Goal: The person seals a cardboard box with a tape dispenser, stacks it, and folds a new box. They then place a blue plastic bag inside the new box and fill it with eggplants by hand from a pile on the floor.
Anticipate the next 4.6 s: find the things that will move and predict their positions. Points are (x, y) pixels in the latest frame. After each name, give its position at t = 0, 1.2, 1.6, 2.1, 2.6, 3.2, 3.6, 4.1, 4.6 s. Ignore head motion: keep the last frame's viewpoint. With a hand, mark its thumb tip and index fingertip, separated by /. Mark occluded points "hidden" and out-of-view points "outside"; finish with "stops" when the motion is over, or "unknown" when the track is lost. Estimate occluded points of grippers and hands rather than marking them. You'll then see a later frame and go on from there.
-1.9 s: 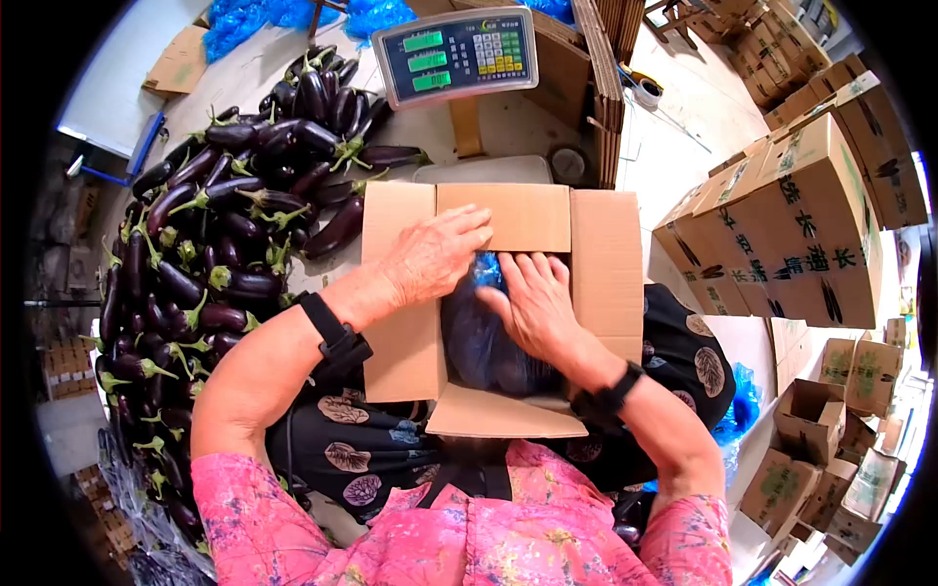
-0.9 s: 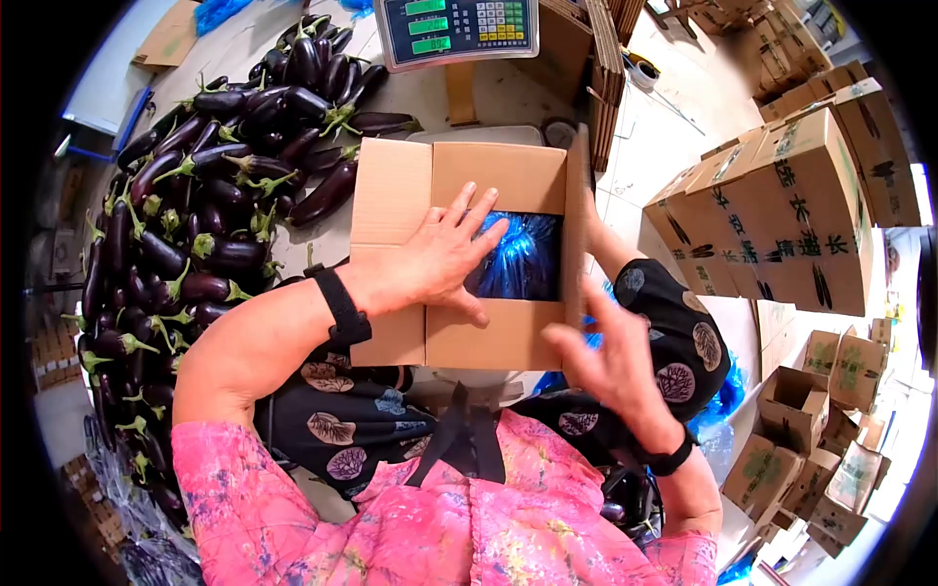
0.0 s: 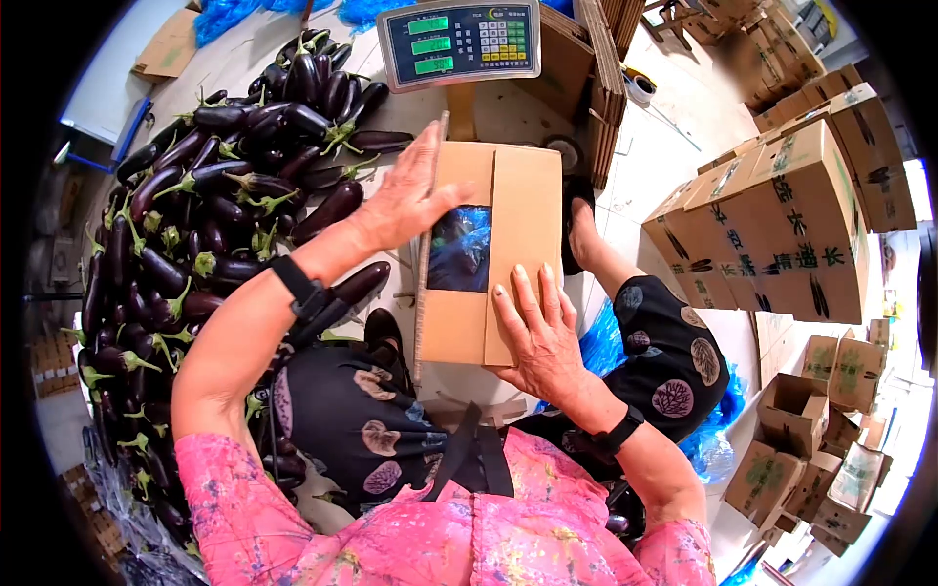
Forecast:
yellow tape dispenser: hidden hidden (642, 302) (642, 302) (642, 302) (622, 314) (676, 221) (626, 192) (490, 203)
blue plastic bag: (601, 341) (601, 341) (601, 341) (629, 368) (617, 410) (664, 415) stops
left hand: (464, 188)/(444, 124) (504, 213)/(505, 159) (505, 186)/(510, 140) (498, 177)/(514, 138) (502, 175)/(515, 137) (501, 170)/(514, 134) (513, 170)/(512, 136) (540, 102)/(543, 110) (441, 166)/(444, 182)
right hand: (493, 369)/(499, 291) (504, 372)/(508, 289) (717, 283)/(722, 251) (600, 343)/(617, 337) (589, 401)/(587, 393) (631, 321)/(641, 309) (689, 247)/(668, 222) (601, 242)/(631, 178) (531, 253)/(526, 177)

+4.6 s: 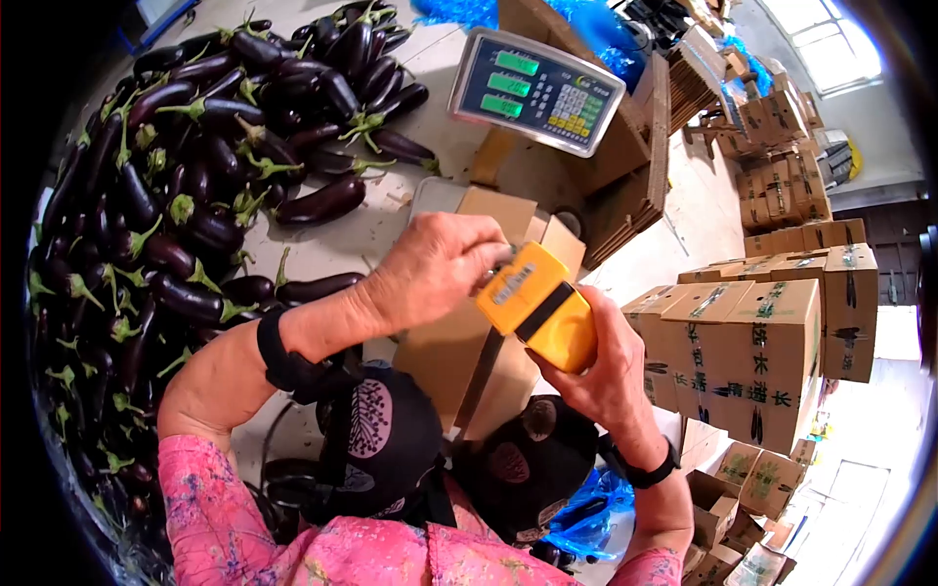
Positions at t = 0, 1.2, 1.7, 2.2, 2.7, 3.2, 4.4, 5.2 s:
filled cardboard box: (476, 330) (464, 302) (474, 304) (472, 300) (500, 302) (499, 308) (498, 317) (494, 314)
yellow tape dispenser: (538, 305) (473, 300) (473, 300) (481, 302) (482, 305) (474, 309) (588, 360) (573, 350)
left hand: (504, 248)/(496, 260) (411, 270)/(404, 274) (417, 292)/(410, 289) (431, 240)/(431, 231) (524, 254)/(539, 210) (538, 247)/(551, 216) (528, 242)/(542, 218) (462, 266)/(468, 282)
right hand: (548, 354)/(576, 289) (512, 334)/(510, 280) (512, 330)/(508, 275) (516, 338)/(512, 277) (516, 337)/(513, 281) (510, 340)/(507, 284) (597, 383)/(606, 351) (582, 383)/(602, 357)

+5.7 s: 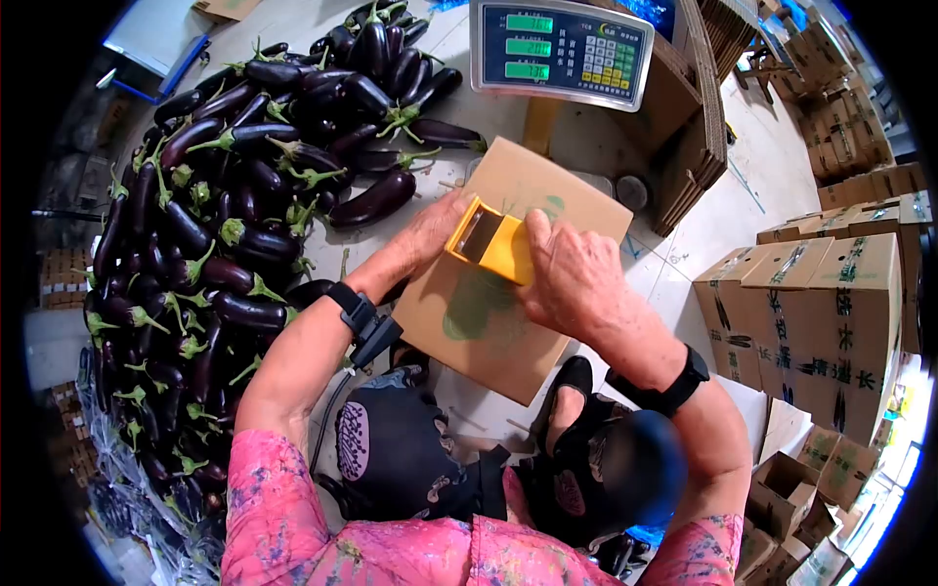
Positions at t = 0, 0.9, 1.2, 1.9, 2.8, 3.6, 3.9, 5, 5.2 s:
filled cardboard box: (509, 275) (510, 275) (556, 316) (504, 273) (480, 265) (565, 294) (584, 325) (529, 311) (542, 308)
yellow tape dispenser: (492, 242) (600, 323) (657, 361) (509, 255) (627, 363) (728, 318) (677, 295) (676, 337) (682, 331)
left hand: (473, 196)/(484, 199) (474, 201)/(492, 221) (514, 227)/(536, 240) (482, 190)/(482, 182) (464, 188)/(458, 197) (596, 314)/(604, 231) (558, 319)/(578, 256) (472, 212)/(469, 185) (504, 214)/(495, 183)
right hand: (528, 283)/(544, 242) (601, 342)/(616, 313) (659, 382)/(677, 348) (556, 296)/(571, 261) (629, 384)/(648, 371) (737, 320)/(730, 307) (693, 284)/(678, 273) (702, 327)/(679, 311) (707, 319)/(683, 311)

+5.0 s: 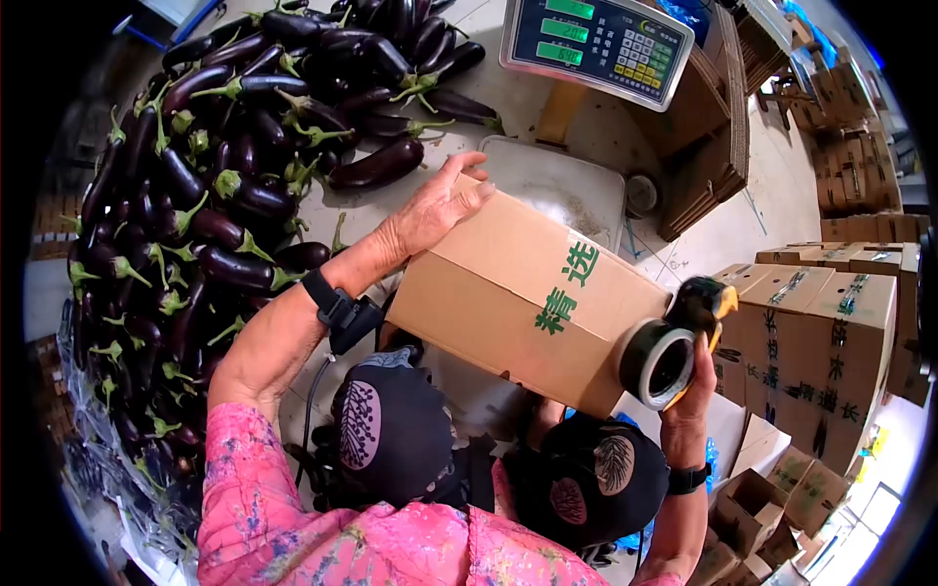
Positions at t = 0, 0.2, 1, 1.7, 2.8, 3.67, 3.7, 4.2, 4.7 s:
yellow tape dispenser: (677, 343) (684, 338) (596, 256) (531, 255) (491, 259) (504, 265) stops
left hand: (489, 187)/(486, 159) (523, 193)/(515, 160) (532, 191)/(551, 213) (469, 217)/(496, 222) (379, 198)/(383, 212) (456, 209)/(455, 199) (457, 199)/(456, 187) (464, 220)/(466, 205) (501, 188)/(488, 159)
right hand: (705, 337)/(682, 318) (711, 329)/(687, 318) (580, 322)/(634, 246) (531, 319)/(579, 244) (513, 308)/(542, 257) (517, 304)/(540, 249) (518, 304)/(539, 249) (526, 308)/(542, 249) (528, 308)/(551, 254)

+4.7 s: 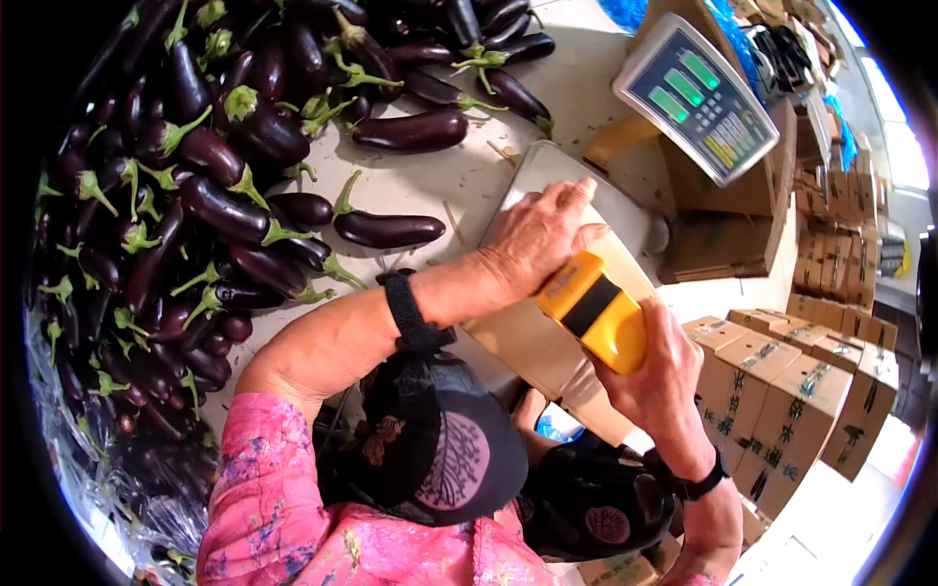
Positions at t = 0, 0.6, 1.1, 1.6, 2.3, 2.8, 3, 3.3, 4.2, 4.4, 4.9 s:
filled cardboard box: (564, 322) (597, 334) (610, 348) (615, 349) (594, 340) (577, 328) (586, 336) (555, 316) (700, 330) (766, 371) (825, 441)
yellow tape dispenser: (594, 311) (654, 408) (622, 387) (606, 397) (590, 443) stops
left hand: (599, 227)/(587, 188) (588, 221)/(599, 187) (597, 225)/(603, 190) (587, 217)/(588, 186) (581, 198)/(574, 192) (616, 302)/(659, 264) (588, 262)/(634, 211) (535, 180)/(549, 192) (732, 279)/(693, 259) (841, 391)/(813, 344) (866, 457)/(848, 433)
right hand: (596, 351)/(635, 311) (665, 440)/(696, 420) (628, 407)/(660, 389) (623, 419)/(641, 413) (629, 386)/(652, 365) (639, 346)/(679, 309) (666, 357)/(706, 332) (670, 332)/(644, 307) (753, 456)/(740, 418) (790, 524)/(787, 485) (791, 566)/(790, 543)

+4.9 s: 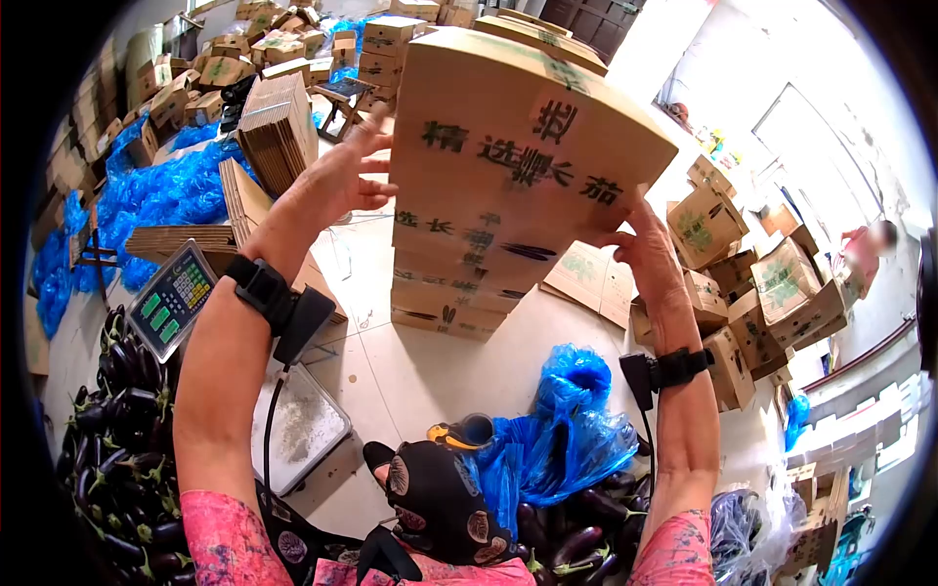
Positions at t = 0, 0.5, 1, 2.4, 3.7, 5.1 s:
filled cardboard box: (528, 132) (523, 126) (549, 116) stops
flattened cardboard box: (271, 227) (271, 227) (271, 227) (271, 227) (312, 266) (221, 448)
left hand: (387, 117)/(401, 145) (429, 173)/(409, 141) (403, 305)/(379, 312) (316, 262)/(313, 241) (243, 291)/(244, 287) (134, 386)/(121, 369)
right hand: (635, 191)/(614, 192) (574, 202)/(593, 180) (495, 299)/(510, 302) (431, 274)/(433, 285) (357, 313)/(365, 297) (287, 538)/(288, 504)

